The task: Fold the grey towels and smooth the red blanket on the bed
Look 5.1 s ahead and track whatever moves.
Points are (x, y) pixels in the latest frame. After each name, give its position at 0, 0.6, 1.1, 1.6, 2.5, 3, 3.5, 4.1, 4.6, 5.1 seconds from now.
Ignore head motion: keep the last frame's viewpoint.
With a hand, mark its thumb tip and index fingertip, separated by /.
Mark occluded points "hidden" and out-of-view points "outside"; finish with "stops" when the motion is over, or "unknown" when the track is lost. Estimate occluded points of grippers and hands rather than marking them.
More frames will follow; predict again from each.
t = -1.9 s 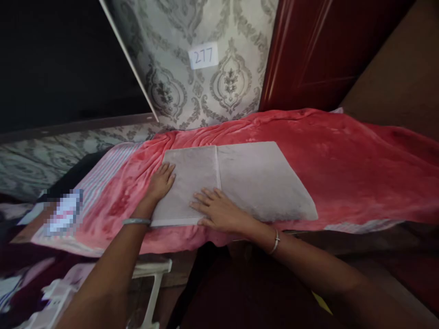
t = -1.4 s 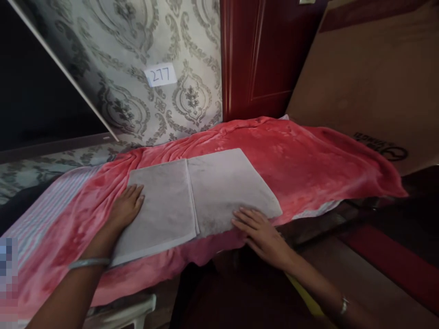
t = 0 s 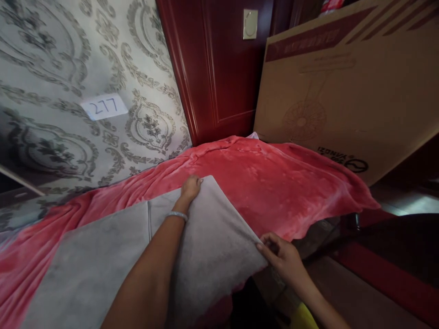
grey towel: (171, 256) (153, 285) (138, 303) (128, 304) (96, 314) (96, 315) (99, 314) (101, 304) (101, 301) (104, 301)
left hand: (200, 180)/(200, 182) (203, 201)/(204, 187) (152, 227)/(153, 212) (151, 232)/(155, 220) (101, 228)/(121, 217) (151, 266)/(149, 224) (142, 249)/(149, 244) (108, 237)/(118, 232) (98, 245)/(105, 234) (106, 239)/(111, 234)
right hand: (258, 243)/(261, 251) (254, 247)/(252, 238) (250, 250)/(244, 231) (238, 250)/(236, 233) outside/(87, 310) outside outside outside outside outside

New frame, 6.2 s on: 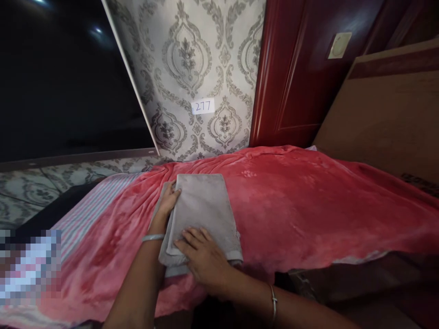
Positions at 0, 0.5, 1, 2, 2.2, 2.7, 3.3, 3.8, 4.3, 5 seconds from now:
right hand: (182, 264)/(174, 245) (203, 244)/(195, 226) (214, 238)/(210, 222) (209, 224)/(204, 210) (202, 216)/(197, 204) (180, 198)/(178, 189) (180, 195)/(180, 186) (181, 193)/(181, 184) (198, 215)/(192, 204) (203, 214)/(197, 204)

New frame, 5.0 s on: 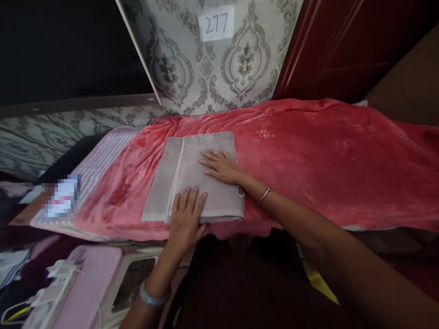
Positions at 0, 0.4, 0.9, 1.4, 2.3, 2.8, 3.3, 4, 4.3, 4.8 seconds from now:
grey towel: (198, 175) (198, 175) (198, 175) (198, 175) (191, 171) (238, 186) (235, 187) (233, 185) (231, 168) (232, 177)
left hand: (201, 220)/(205, 194) (158, 227)/(163, 202) (226, 225)/(230, 198) (224, 175)/(219, 161) (202, 131)/(204, 120) unknown
right hand: (205, 172)/(199, 161) (233, 186)/(225, 176) (242, 175)/(236, 164) (244, 171)/(232, 168) (241, 173)/(231, 168) (281, 165)/(276, 163) (269, 171)/(265, 170) (269, 179)/(260, 168) (265, 163)/(259, 157) (264, 168)/(259, 161)

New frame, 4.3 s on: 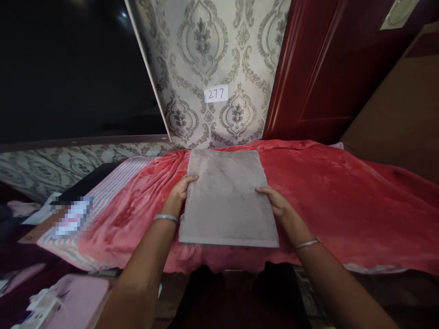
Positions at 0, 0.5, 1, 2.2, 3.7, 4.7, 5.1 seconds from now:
grey towel: (226, 197) (226, 206) (228, 208) (227, 208) (223, 208) stops
left hand: (200, 180)/(201, 176) (195, 209)/(197, 205) (194, 218)/(190, 206) (193, 231)/(184, 208) (206, 221)/(211, 211) (220, 222)/(221, 208) (212, 221)/(216, 222)
right hand: (256, 195)/(251, 189) (256, 199)/(252, 192) (262, 218)/(266, 198) (267, 223)/(265, 203) (232, 226)/(227, 210) (223, 198)/(220, 184) (221, 206)/(215, 194)

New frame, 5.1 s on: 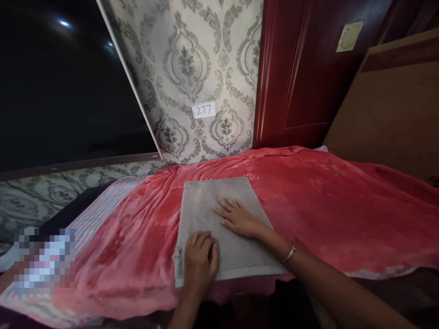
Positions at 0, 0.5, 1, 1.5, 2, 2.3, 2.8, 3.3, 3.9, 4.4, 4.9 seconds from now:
left hand: (214, 242)/(218, 242) (201, 218)/(201, 204) (204, 219)/(200, 206) (203, 197)/(199, 189) (205, 198)/(199, 188) (205, 197)/(199, 188) (204, 197)/(200, 187) (204, 196)/(201, 187) (227, 256)/(234, 229) (243, 266)/(246, 239) (257, 272)/(267, 251)
right hand: (221, 222)/(213, 209) (216, 213)/(206, 204) (210, 207)/(206, 196) (209, 208)/(205, 196) (222, 193)/(221, 184) (221, 194)/(220, 185) (231, 248)/(218, 227) (233, 209)/(230, 195) (234, 207)/(230, 195) stops

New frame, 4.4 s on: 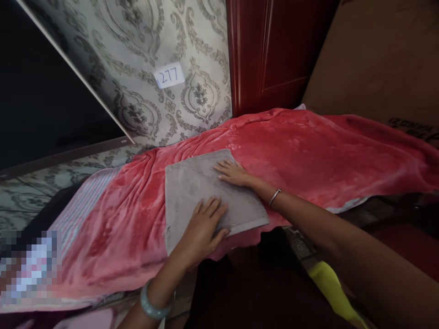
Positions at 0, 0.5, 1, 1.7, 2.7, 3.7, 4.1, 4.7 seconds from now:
left hand: (227, 230)/(228, 206) (241, 231)/(248, 213) (259, 230)/(264, 212) (234, 231)/(229, 207) (199, 224)/(189, 207) (199, 222)/(191, 203) (200, 223)/(191, 205) (187, 222)/(188, 214)

